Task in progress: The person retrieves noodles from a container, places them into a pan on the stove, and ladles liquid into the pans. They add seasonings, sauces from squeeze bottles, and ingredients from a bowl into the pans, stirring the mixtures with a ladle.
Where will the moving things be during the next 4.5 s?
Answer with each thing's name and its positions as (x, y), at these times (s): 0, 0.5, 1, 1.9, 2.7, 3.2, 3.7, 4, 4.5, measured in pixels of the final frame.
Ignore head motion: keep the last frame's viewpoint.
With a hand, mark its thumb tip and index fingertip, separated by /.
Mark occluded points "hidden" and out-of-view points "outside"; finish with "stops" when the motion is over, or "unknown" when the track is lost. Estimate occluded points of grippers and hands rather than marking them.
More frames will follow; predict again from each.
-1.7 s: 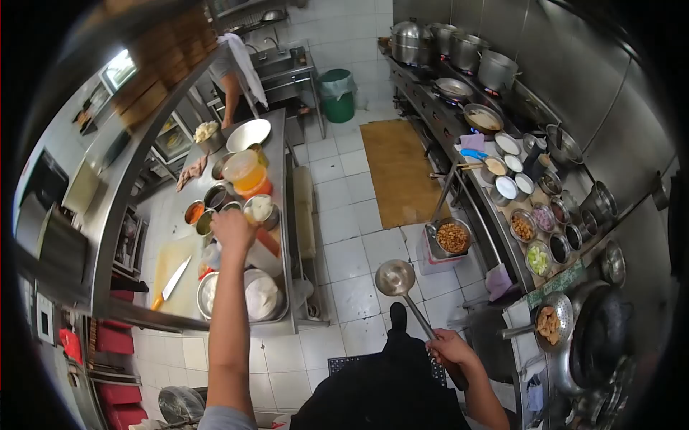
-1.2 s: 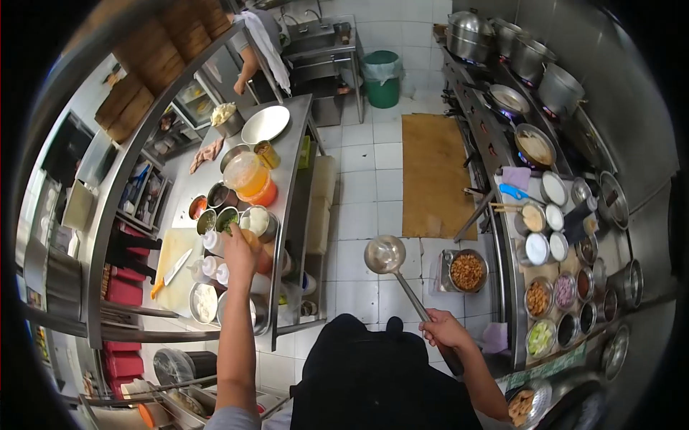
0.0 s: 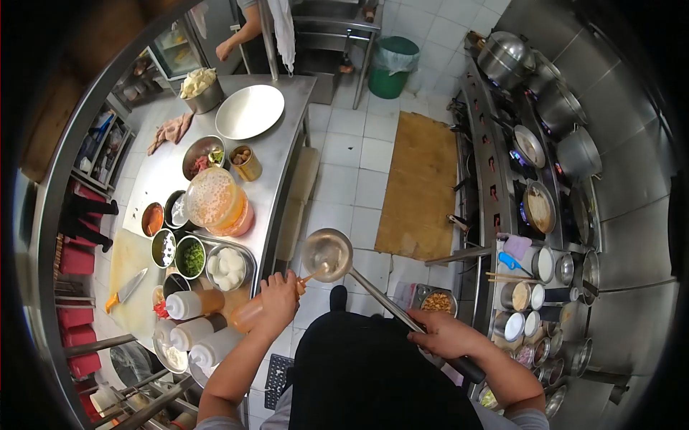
long steel ladle: (377, 295) (372, 291) (365, 287) (442, 225) (549, 163) (556, 169) (556, 165) stops
orange sauce squeeze bottle: (262, 305) (258, 306) (252, 303) (221, 311) hidden hidden hidden hidden hidden
left hand: (294, 298)/(290, 274) (288, 296)/(284, 272) (279, 302)/(270, 273) (205, 307)/(168, 309) (342, 215)/(335, 218) (369, 159)/(363, 160) (394, 150)/(390, 149) (398, 142)/(395, 140) (416, 141)/(413, 141)
right hand: (412, 336)/(407, 316) (410, 331)/(403, 310) (409, 325)/(397, 307) (476, 258)/(465, 251) (550, 180)/(547, 182) (550, 177)/(548, 178) stops

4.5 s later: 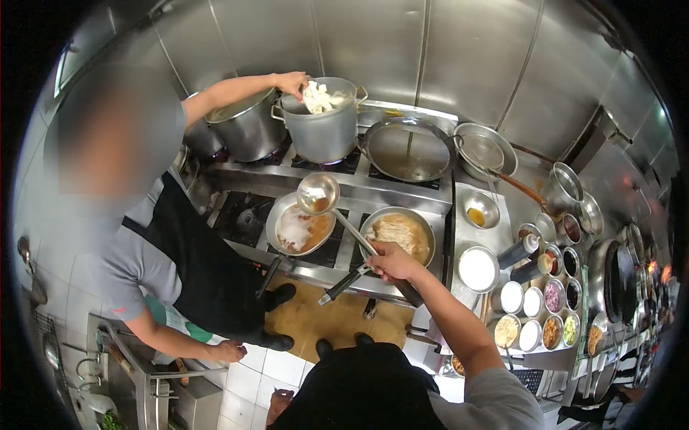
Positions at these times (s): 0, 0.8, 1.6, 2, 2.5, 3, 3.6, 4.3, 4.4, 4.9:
long steel ladle: (352, 231) (340, 229) (322, 243) (322, 239) (333, 218) (319, 206) (326, 243) (323, 229) (324, 238) (328, 251)
left hand: (294, 394)/(292, 393) (308, 405)/(305, 405) (314, 416)/(311, 416) (311, 408)/(310, 407) outside outside outside outside outside unknown
right hand: (369, 262)/(368, 261) (360, 259)/(360, 257) (329, 258)/(333, 259) (327, 253)/(330, 255) (353, 242)/(350, 227) (334, 240)/(333, 226) (332, 241)/(332, 246) (337, 251)/(339, 252) (340, 259)/(340, 250) (344, 261)/(346, 264)

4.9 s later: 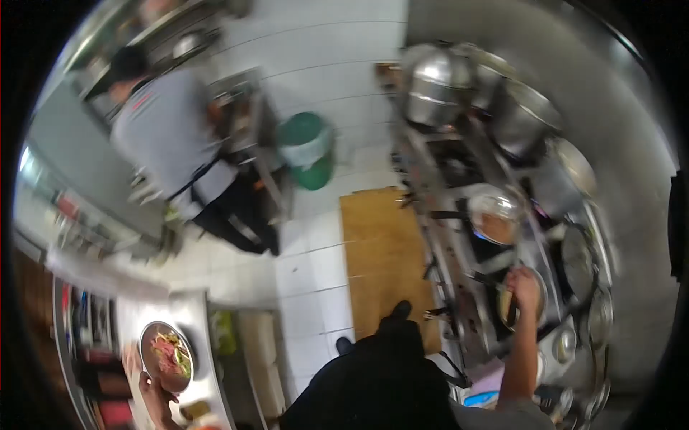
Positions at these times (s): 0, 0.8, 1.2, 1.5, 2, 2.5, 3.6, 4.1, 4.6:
long steel ladle: (516, 253) (528, 251) (518, 247) (512, 238) (511, 245) (512, 253) (414, 160) hidden hidden
small steel ingredient bowl: (166, 357) (493, 200) (506, 196) (505, 201) (508, 196) (412, 180) (215, 146) hidden hidden
left hand: (155, 376)/(155, 377) (491, 192)/(491, 190) (499, 189)/(501, 187) (496, 187)/(498, 186) (503, 183)/(504, 180) (394, 176)/(397, 180) (204, 149)/(201, 151) unknown
right hand: (516, 269)/(513, 272) (525, 297)/(534, 282) (510, 289)/(520, 273) (499, 278)/(511, 265) (494, 278)/(509, 269) (503, 278)/(502, 276) (411, 179)/(413, 184) unknown

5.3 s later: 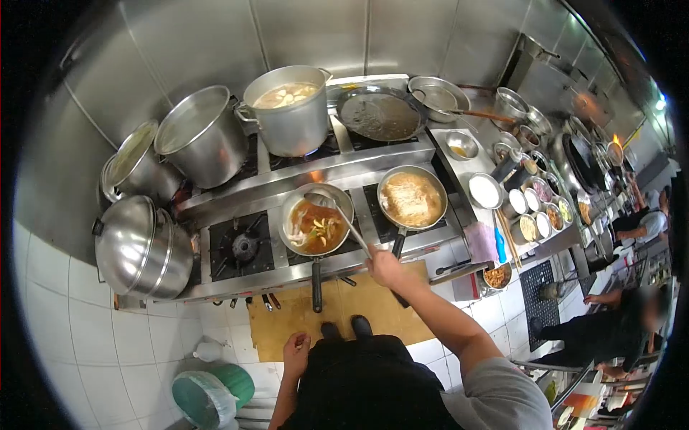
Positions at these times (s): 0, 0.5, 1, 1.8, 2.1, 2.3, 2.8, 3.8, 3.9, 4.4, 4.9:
long steel ladle: (354, 232) (342, 243) (346, 240) (349, 225) (348, 226) (342, 240) (350, 220) (512, 219) (524, 215) stops
left hand: (307, 339)/(305, 335) (295, 312)/(298, 313) (304, 300)/(309, 304) (281, 330)/(282, 333) (281, 323)/(282, 327) (280, 324)/(281, 328) (280, 331)/(281, 335) (433, 259)/(436, 266) (461, 241)/(463, 248) (477, 200)/(474, 208) (475, 203)/(472, 202)
right hand: (367, 261)/(369, 247) (352, 262)/(353, 267) (358, 268)/(362, 259) (358, 254)/(359, 251) (360, 258)/(364, 243) (351, 270)/(355, 268) (367, 262)/(371, 245) (511, 255)/(508, 261) (524, 249)/(523, 251) (520, 246)/(526, 234) (529, 239)/(529, 230)

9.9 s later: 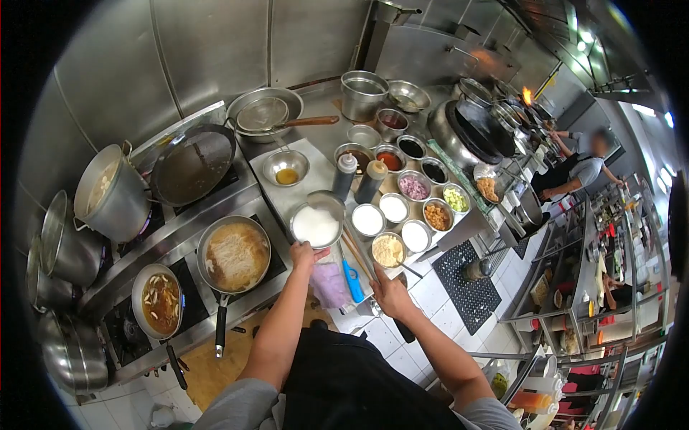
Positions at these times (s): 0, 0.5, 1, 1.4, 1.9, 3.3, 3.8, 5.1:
long steel ladle: (357, 245) (353, 254) (354, 250) (358, 253) (322, 259) (164, 338) (157, 312) (150, 328)
left hand: (309, 241)/(309, 237) (309, 242)/(308, 238) (310, 244)/(315, 251) (303, 296)/(308, 299) (235, 355)/(240, 357) (175, 379)/(184, 379) (199, 406)/(202, 410) unknown
right hand: (374, 285)/(379, 265) (366, 285)/(367, 276) (372, 282)/(369, 276) (372, 282)/(370, 278) (353, 286)/(349, 288) (173, 347)/(176, 348) (169, 337)/(174, 323) (177, 364)/(171, 340)

